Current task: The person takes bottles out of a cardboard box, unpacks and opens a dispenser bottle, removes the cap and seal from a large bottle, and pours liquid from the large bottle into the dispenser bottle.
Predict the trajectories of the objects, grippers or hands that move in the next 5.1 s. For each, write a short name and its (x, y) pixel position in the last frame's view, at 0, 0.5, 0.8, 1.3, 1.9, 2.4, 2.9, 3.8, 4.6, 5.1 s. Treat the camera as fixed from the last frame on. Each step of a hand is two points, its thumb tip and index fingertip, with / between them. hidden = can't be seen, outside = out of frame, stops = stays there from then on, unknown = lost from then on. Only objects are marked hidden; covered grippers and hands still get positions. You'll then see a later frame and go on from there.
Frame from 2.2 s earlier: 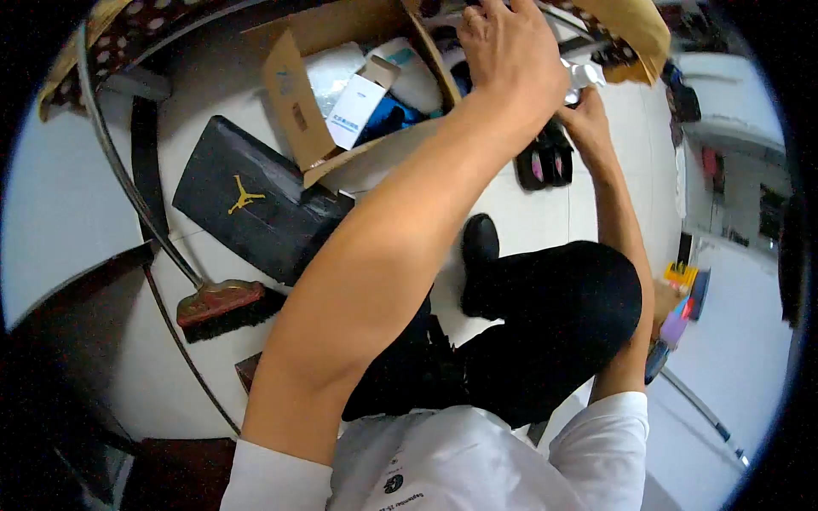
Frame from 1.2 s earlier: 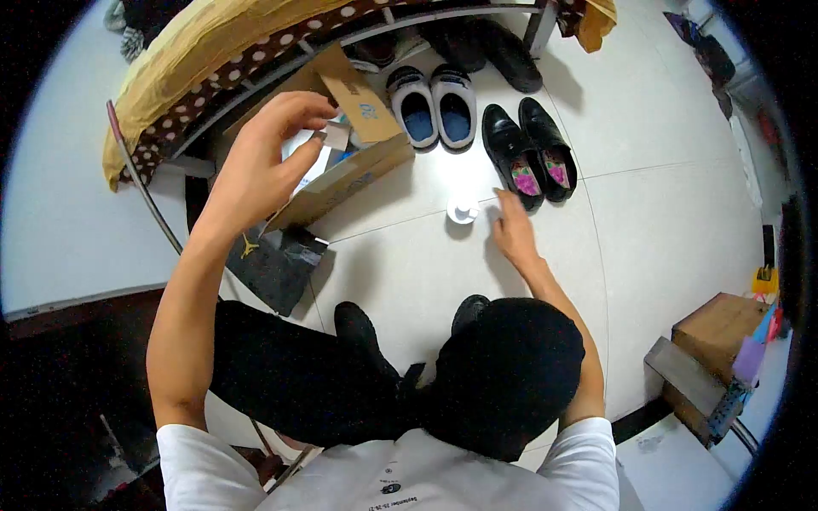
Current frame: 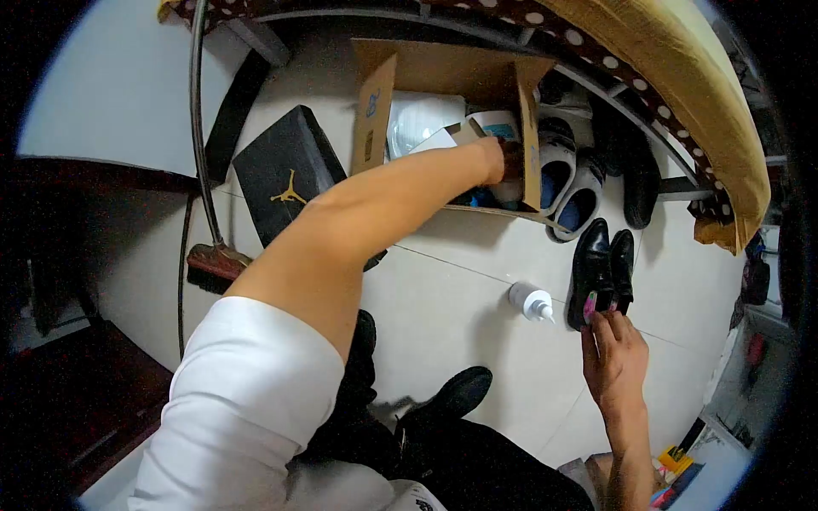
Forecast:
small white dispenser bottle: (529, 300) (529, 300) (529, 300) (529, 300) (529, 300) (529, 300) (529, 300) (529, 300) (537, 305) (550, 319)
white pump head with tube: (543, 310) (543, 310) (543, 310) (543, 310) (543, 310) (543, 310) (543, 310) (543, 310) (548, 313) (568, 336)
large white detergent bottle: (496, 130) (496, 130) (496, 130) (496, 130) (499, 115) (489, 104) (534, 152) (588, 381) (596, 391) (596, 391)
blue bottle cap: hidden hidden hidden hidden (514, 107) (496, 66) (570, 40) (617, 386) (607, 399) (607, 399)
left hand: (481, 179)/(487, 175) (515, 186)/(530, 179) (515, 185)/(531, 179) (500, 191)/(508, 186) (488, 129)/(495, 93) (496, 109)/(483, 70) (567, 123)/(531, 95) (537, 319)/(540, 294) (531, 323)/(550, 292) (537, 331)/(564, 310)
right hand: (591, 333)/(595, 316) (576, 314)/(578, 299) (580, 320)/(581, 305) (587, 353)/(589, 341) (582, 351)/(585, 342) (575, 372)/(580, 365) (563, 347)/(605, 307) (585, 381)/(602, 388) (546, 340)/(568, 320) (561, 348)/(578, 333)

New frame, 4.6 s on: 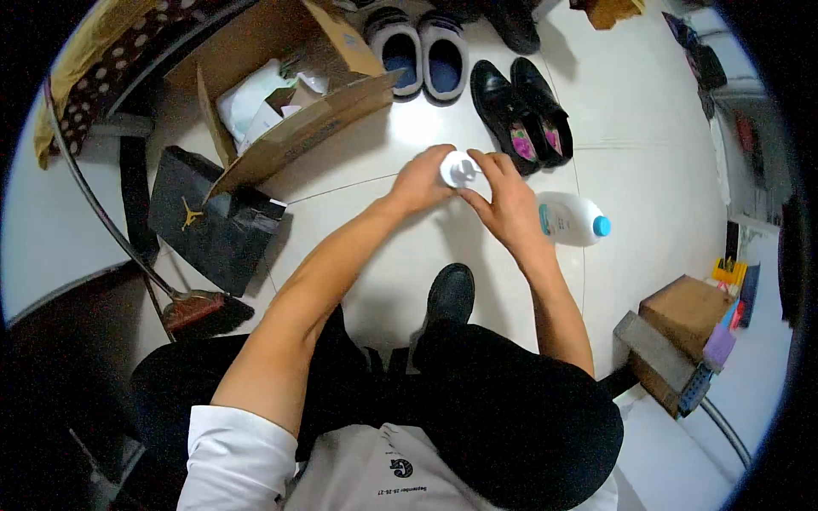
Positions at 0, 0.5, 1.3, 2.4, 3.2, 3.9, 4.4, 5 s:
small white dispenser bottle: (458, 171) (476, 175) (476, 184) (473, 190) (471, 190) (457, 171) (454, 167) (454, 160)
white pump head with tube: (467, 169) (499, 178) (503, 185) (492, 195) (502, 191) (471, 145) (466, 140) (462, 152)
large white detergent bottle: (567, 218) (567, 218) (567, 218) (567, 218) (567, 218) (567, 218) (566, 215) (547, 206)
blue bottle cap: (601, 226) (601, 226) (601, 226) (601, 226) (601, 226) (601, 226) (601, 224) (585, 214)
left hand: (457, 190)/(455, 149) (459, 190)/(471, 153) (460, 203)/(478, 165) (454, 211)/(475, 174) (471, 212)/(483, 172) (471, 192)/(451, 150) (470, 186)/(448, 144) (460, 182)/(452, 137)
right hand: (466, 191)/(474, 157) (489, 189)/(499, 164) (493, 208)/(508, 177) (495, 204)/(491, 178) (493, 198)/(503, 189) (585, 245)/(610, 249) (568, 217)/(587, 214) (548, 211)/(571, 205)

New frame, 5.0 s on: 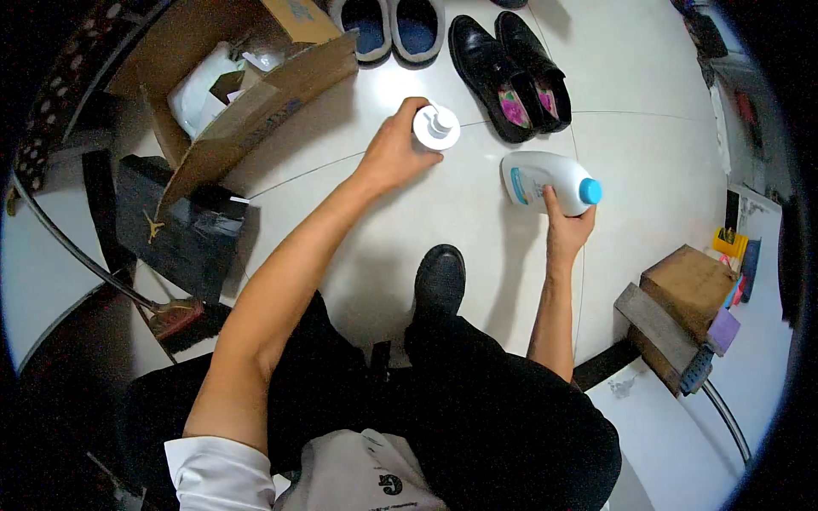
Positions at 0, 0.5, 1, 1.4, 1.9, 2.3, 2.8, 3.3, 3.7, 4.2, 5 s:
small white dispenser bottle: (433, 130) (439, 138) (465, 154) (474, 180) (460, 214) (458, 173) (461, 169) (456, 171) (455, 171) (450, 172) (469, 162)
white pump head with tube: (441, 121) (431, 90) (464, 107) (481, 136) (470, 162) (457, 136) (468, 136) (455, 148) (454, 149) (437, 139) (442, 113)
left hand: (441, 158)/(428, 104) (456, 129)/(424, 112) (483, 157)/(452, 118) (476, 158)/(490, 125) (466, 184)/(490, 162) (468, 163)/(466, 132) (453, 165)/(476, 137) (450, 163)/(470, 133) (453, 167)/(474, 134) (460, 149)/(426, 132) (447, 101)/(414, 89)
right hand: (546, 186)/(572, 179) (603, 216)/(615, 203) (454, 188)/(493, 145) (463, 208)/(475, 156) (469, 239)/(434, 193) (438, 201)/(454, 156) (440, 189)/(462, 150) (437, 196)/(459, 150) (435, 196)/(455, 151) (433, 196)/(453, 149) (448, 181)/(477, 139)

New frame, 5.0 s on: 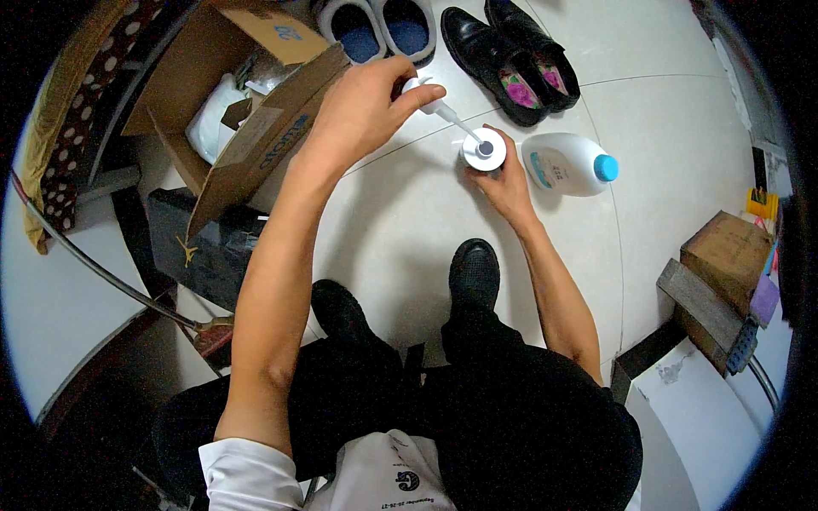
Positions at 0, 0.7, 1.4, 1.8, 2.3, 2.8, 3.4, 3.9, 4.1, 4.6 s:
white pump head with tube: (437, 106) (447, 114) (442, 117) (433, 142) (493, 166) hidden hidden hidden hidden hidden
blue bottle cap: (606, 167) (606, 167) (606, 167) (606, 166) (606, 165) (603, 160) (605, 160) (605, 161) (609, 162) (654, 167)
left hand: (438, 93)/(406, 88) (440, 102)/(422, 97) (421, 103)/(421, 111) (435, 93)/(451, 103) (517, 134)/(530, 138) (578, 191)/(587, 134) (587, 181)/(588, 139) (585, 181)/(585, 142) (588, 181)/(587, 142) (586, 171)/(587, 140)
right hand: (465, 174)/(487, 128) (529, 201)/(531, 186) (561, 201)/(567, 189) (593, 172)/(613, 170) (593, 158)/(613, 178) (590, 158)/(612, 171) (599, 166)/(609, 155) (601, 180)/(612, 150) (595, 171)/(613, 132) (636, 171)/(648, 145)

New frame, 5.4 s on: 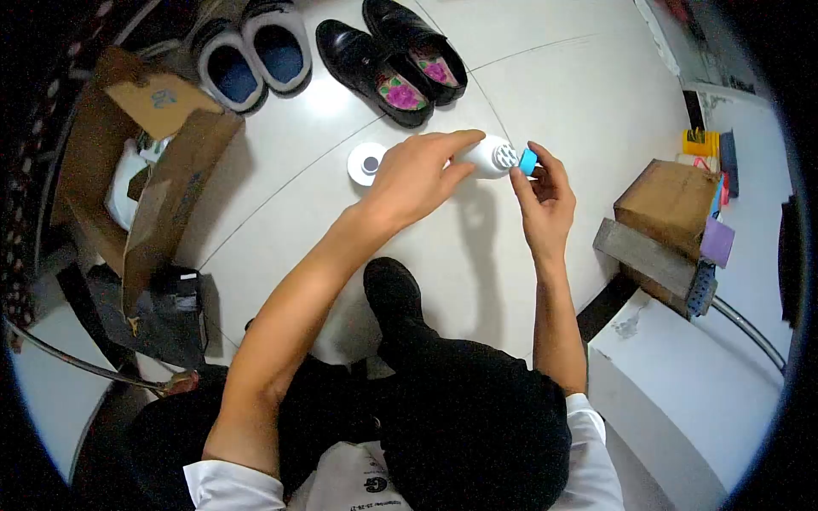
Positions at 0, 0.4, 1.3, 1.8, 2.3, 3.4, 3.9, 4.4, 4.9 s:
white pump head with tube: hidden hidden (363, 163) (365, 158) (349, 149) (356, 147) stops
large white detergent bottle: (476, 156) (477, 153) (459, 163) (459, 161) (460, 163) (457, 165) stops
blue bottle cap: (528, 161) (521, 163) (506, 157) (507, 154) (506, 154) (503, 157) (502, 157) (503, 154) (501, 150)
left hand: (472, 170)/(478, 133) (489, 177)/(501, 142) (363, 117)/(369, 115) (364, 116)/(370, 112) (330, 110)/(333, 103) (344, 120)/(342, 110) (340, 120)/(340, 111) stops
right hand: (512, 173)/(526, 146) (509, 173)/(523, 149) (505, 171)/(504, 139) (506, 166)/(516, 137) (499, 165)/(518, 141) (488, 172)/(502, 141) (490, 174)/(503, 144) (487, 169)/(500, 142) (481, 161)/(510, 136)

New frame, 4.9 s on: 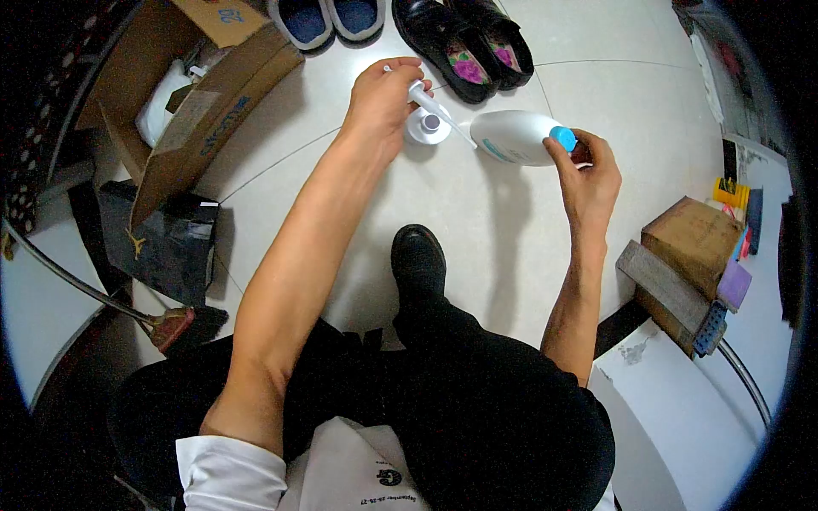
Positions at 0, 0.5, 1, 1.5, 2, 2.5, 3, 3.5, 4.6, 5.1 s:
white pump head with tube: (428, 103) (426, 97) (381, 1) (349, 183) (401, 113) (399, 98) (404, 103) (402, 102) stops
large white detergent bottle: (516, 138) (517, 132) (553, 120) (541, 118) (502, 88) (496, 75) (505, 83) (498, 78) stops
blue bottle cap: (562, 139) (569, 124) (657, 65) (661, 8) outside outside outside outside stops
left hand: (419, 65)/(420, 63) (431, 64)/(424, 56) outside (405, 104)/(398, 96) (487, 110)/(456, 117) (484, 88)/(452, 96) (489, 91)/(457, 99) (488, 88)/(455, 97) (485, 88)/(456, 101) (479, 87)/(452, 100)
right hand: (545, 143)/(572, 128) (521, 139)/(542, 123) (627, 87)/(583, 72) (649, 72)/(553, 27) (544, 5)/(484, 23) outside/(484, 14) (563, 2)/(492, 17) outside/(482, 20) (545, 1)/(485, 17) outside/(479, 15)

